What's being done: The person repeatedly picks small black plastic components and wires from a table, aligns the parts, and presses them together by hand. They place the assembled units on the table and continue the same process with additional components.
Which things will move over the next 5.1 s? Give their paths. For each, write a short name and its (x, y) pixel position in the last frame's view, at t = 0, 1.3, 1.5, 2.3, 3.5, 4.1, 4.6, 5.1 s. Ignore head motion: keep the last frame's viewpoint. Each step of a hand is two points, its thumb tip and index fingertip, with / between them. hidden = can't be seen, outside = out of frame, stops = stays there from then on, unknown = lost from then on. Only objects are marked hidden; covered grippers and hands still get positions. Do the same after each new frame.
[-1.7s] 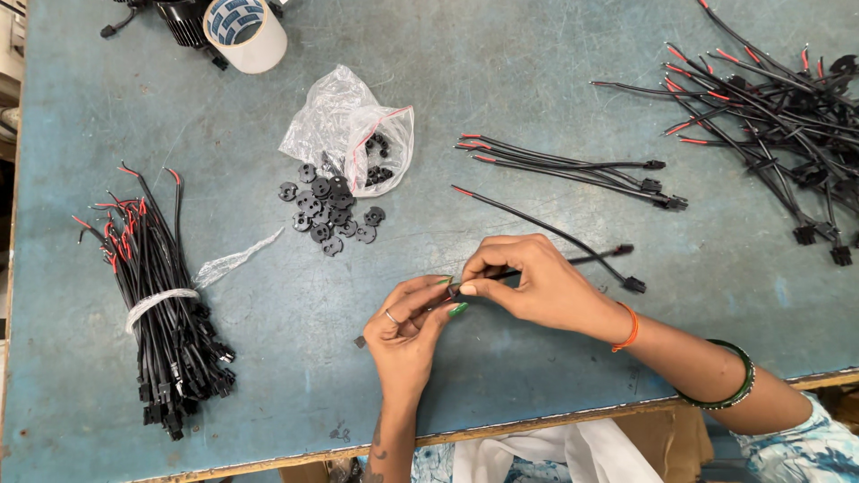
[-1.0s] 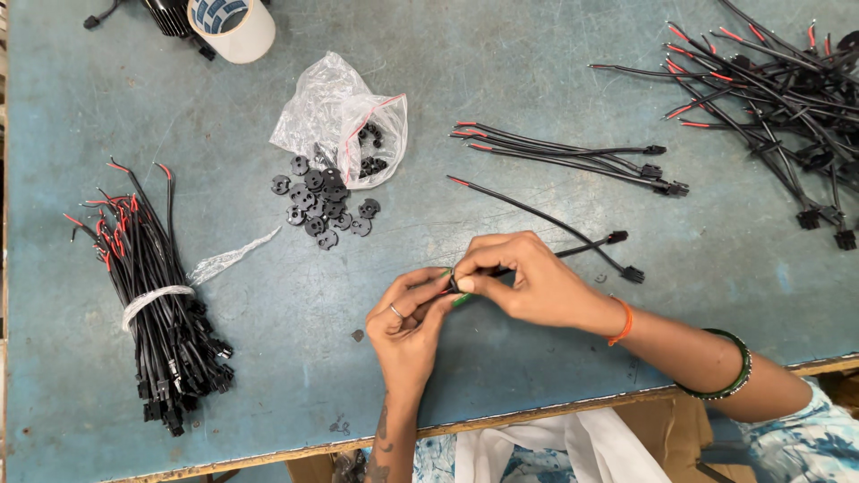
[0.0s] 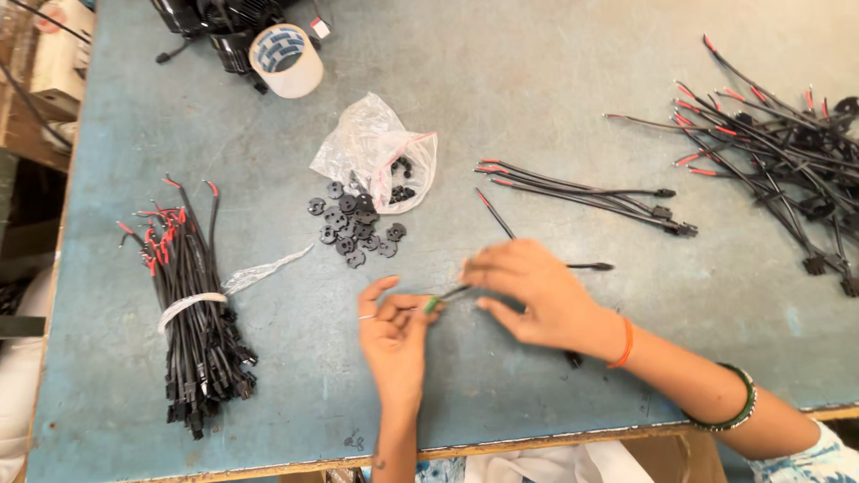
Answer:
black cable with connector: (517, 270) (566, 266) (556, 274) (543, 276) (542, 284) (507, 295) (610, 152) (659, 163)
black cable with connector: (517, 243) (517, 243) (517, 243) (517, 243) (517, 243) (517, 243) (517, 243) (545, 295)
black plastic disc: hidden (591, 260) (579, 266) (571, 264) (549, 273) hidden hidden (663, 167)
small black grommet: hidden (449, 286) (457, 295) (451, 307) (471, 314) (482, 297) hidden hidden
left hand: (423, 305)/(394, 281) (436, 292)/(438, 275) (446, 311)/(450, 294) (442, 312)/(447, 299) (460, 321)/(458, 306) (396, 309)/(403, 310) (393, 306)/(396, 301) (398, 247)/(384, 230)
right hand: (486, 303)/(475, 283) (493, 288)/(492, 278) (486, 299)/(483, 290) (481, 308)/(474, 300) (485, 320)/(470, 295) (484, 305)/(487, 292) (618, 176)/(620, 168) (501, 258)/(504, 251)

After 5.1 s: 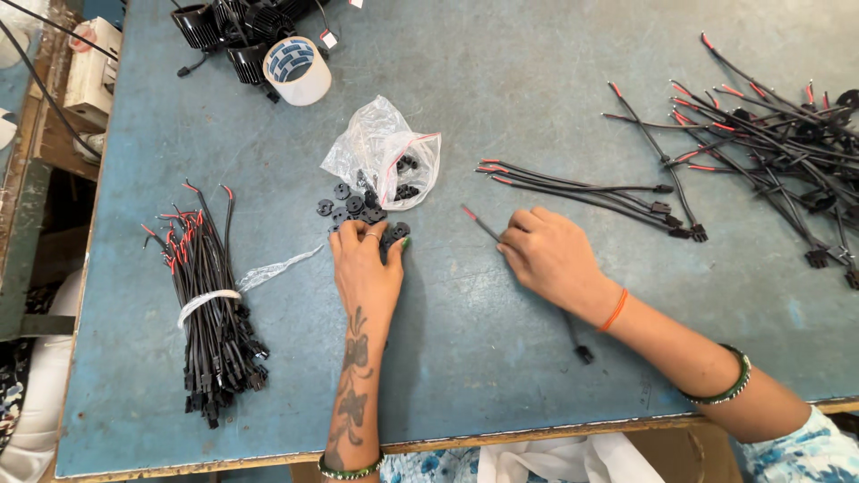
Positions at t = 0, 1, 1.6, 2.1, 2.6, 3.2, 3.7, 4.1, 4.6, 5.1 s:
black cable with connector: (534, 275) (556, 253) (492, 239) (512, 252) (508, 256) (517, 260) (518, 260) (520, 264) (515, 266) (510, 269)
black plastic disc: (397, 232) (411, 272) (444, 300) (448, 305) (448, 306) (455, 306) stops
left hand: (400, 241)/(387, 224) (428, 265)/(422, 261) (453, 301)/(445, 309) (455, 308)/(447, 318) (456, 309)/(451, 319) (462, 312)/(454, 322) (464, 308)/(451, 324) (465, 310)/(457, 322) (461, 307)/(452, 312) (448, 303)/(456, 301)
right hand: (501, 250)/(504, 243) (491, 278)/(493, 268) (469, 300)/(464, 290) (468, 307)/(463, 295) (469, 310)/(459, 299) (473, 310)/(465, 297) (472, 308)/(475, 300) (470, 308)/(479, 303) (472, 307)/(457, 277) (471, 307)/(463, 279)

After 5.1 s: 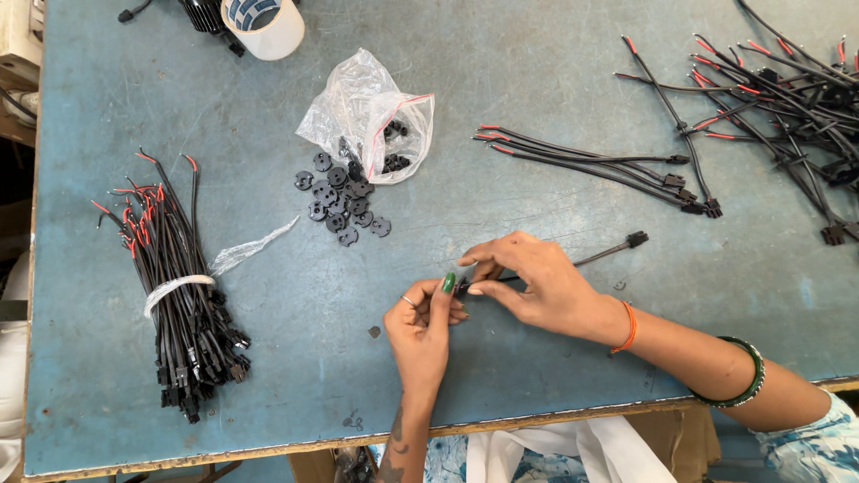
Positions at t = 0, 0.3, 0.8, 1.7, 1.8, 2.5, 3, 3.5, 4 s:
black cable with connector: (544, 272) (542, 264) (544, 267) (542, 268) (514, 277) (559, 249) (579, 243) (568, 255) (551, 255)
black plastic disc: (460, 286) (457, 280) (467, 285) (472, 291) (481, 288) (543, 265) (599, 245) (591, 248) (579, 243)
left hand: (448, 285)/(456, 283) (444, 288)/(450, 282) (455, 299)/(453, 282) (443, 289)/(455, 284) (419, 285)/(432, 280) (429, 231)/(433, 230) (420, 152)/(419, 144) (444, 286)/(439, 265) (438, 291)/(436, 272)
right hand: (475, 292)/(466, 262) (478, 288)/(481, 277) (482, 296)/(478, 289) (478, 306)/(469, 284) (482, 297)/(479, 278) (496, 264)/(485, 254) (504, 239)/(485, 228) (487, 283)/(481, 273) (477, 295)/(476, 282)

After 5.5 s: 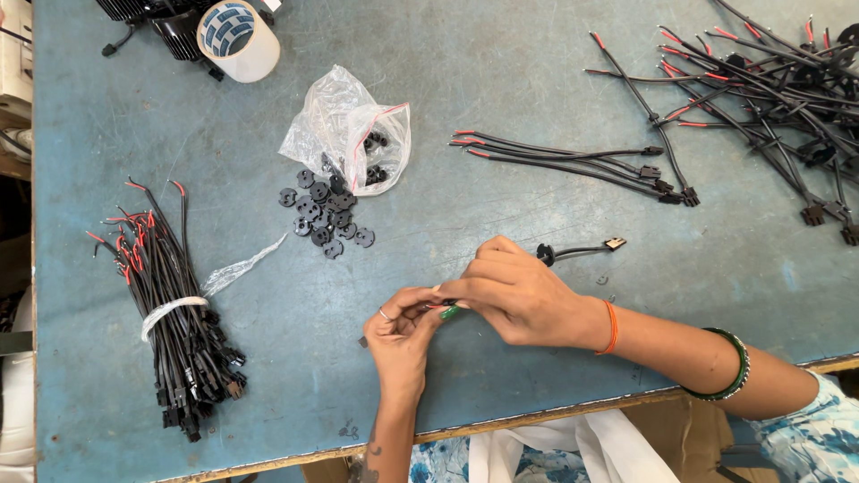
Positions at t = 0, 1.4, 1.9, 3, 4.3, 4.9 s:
black cable with connector: (523, 264) (451, 282) (734, 72) (704, 71) stops
black cable with connector: (562, 157) (562, 157) (562, 157) (487, 265) (534, 244) (546, 239)
black plastic disc: (364, 237) (364, 237) (364, 237) (364, 237) (362, 229) (437, 277)
small black grommet: (448, 303) (460, 280) hidden hidden hidden hidden
left hand: (443, 309)/(436, 294) (336, 326)/(314, 324) (350, 322)/(346, 312) (403, 309)/(406, 281) (372, 229)/(363, 222) (435, 286)/(432, 261)
right hand: (465, 305)/(441, 292) (467, 284)/(461, 273) (695, 93)/(682, 77) (485, 282)/(471, 276) (479, 277)/(454, 271) (466, 277)/(461, 269)

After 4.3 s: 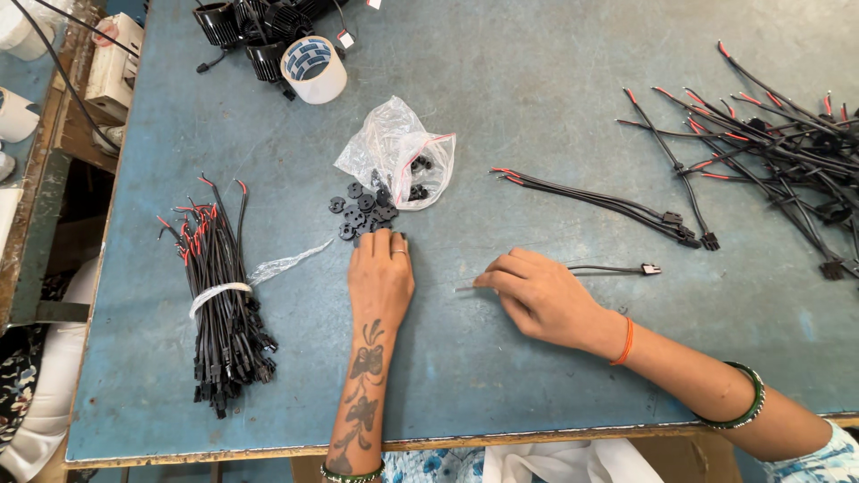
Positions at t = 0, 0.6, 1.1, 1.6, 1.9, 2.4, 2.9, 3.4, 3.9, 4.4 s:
black cable with connector: (558, 270) (570, 263) (561, 269) (561, 272) (560, 274) (554, 278) (545, 290) (539, 291) (529, 299) (501, 282)
black plastic disc: (399, 240) (464, 290) (470, 292) (470, 296) (474, 296) (473, 297) (471, 296) (466, 298) (478, 303) (500, 280)
left hand: (407, 241)/(399, 234) (460, 300)/(459, 277) (465, 305)/(463, 302) (468, 310)/(465, 307) (473, 315)/(470, 309) (474, 315)/(470, 307) (468, 311)/(459, 295) (467, 316)/(449, 285) (476, 320)/(466, 291) (418, 304)/(425, 298)
right hand: (503, 296)/(481, 286) (492, 293)/(489, 285) (486, 302)/(488, 292) (484, 304)/(485, 293) (486, 306)/(481, 293) (486, 301)/(471, 279) (487, 306)/(479, 292) (488, 304)/(470, 253) (488, 304)/(473, 260) (498, 299)/(495, 284)

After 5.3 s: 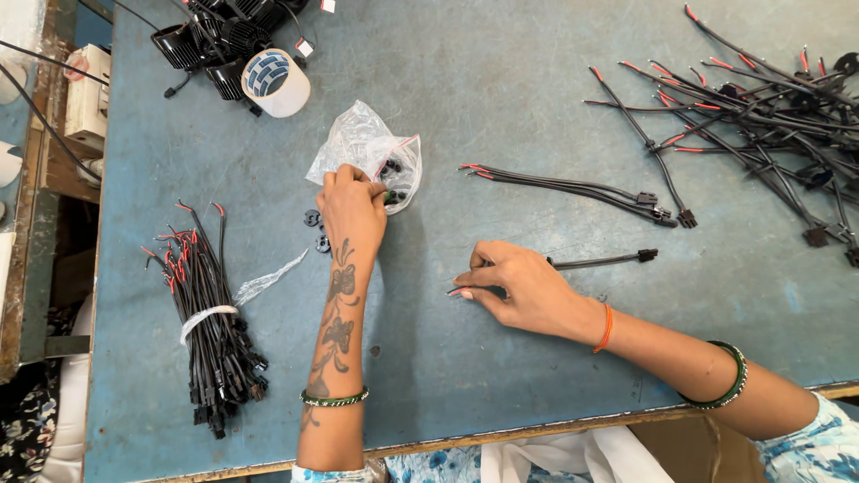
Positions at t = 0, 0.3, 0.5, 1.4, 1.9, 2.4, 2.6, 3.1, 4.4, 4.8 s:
black cable with connector: (553, 267) (553, 253) (548, 258) (523, 283) (525, 284) (530, 280) (530, 283) (525, 292) (468, 293) (727, 92)
black plastic disc: (549, 262) (555, 247) (553, 252) (524, 273) (523, 273) (528, 273) (528, 276) (525, 285) hidden hidden
small black grommet: hidden (390, 199) (438, 289) (443, 330) (443, 330) (446, 330) (449, 330) (452, 330) hidden hidden
left hand: (389, 184)/(391, 173) (390, 206)/(389, 198) (427, 293)/(422, 277) (441, 342)/(437, 329) (441, 341)/(437, 325) (442, 340)/(431, 320) (445, 340)/(433, 319) (444, 340)/(433, 320) (368, 348)/(372, 350) (379, 345)/(382, 345)
right hand: (463, 298)/(456, 287) (473, 277)/(462, 267) (470, 285)/(463, 275) (457, 336)/(449, 325) (459, 337)/(450, 327) (462, 333)/(451, 321) (459, 335)/(449, 323) (463, 331)/(437, 303) (474, 294)/(477, 285) (696, 113)/(691, 94)

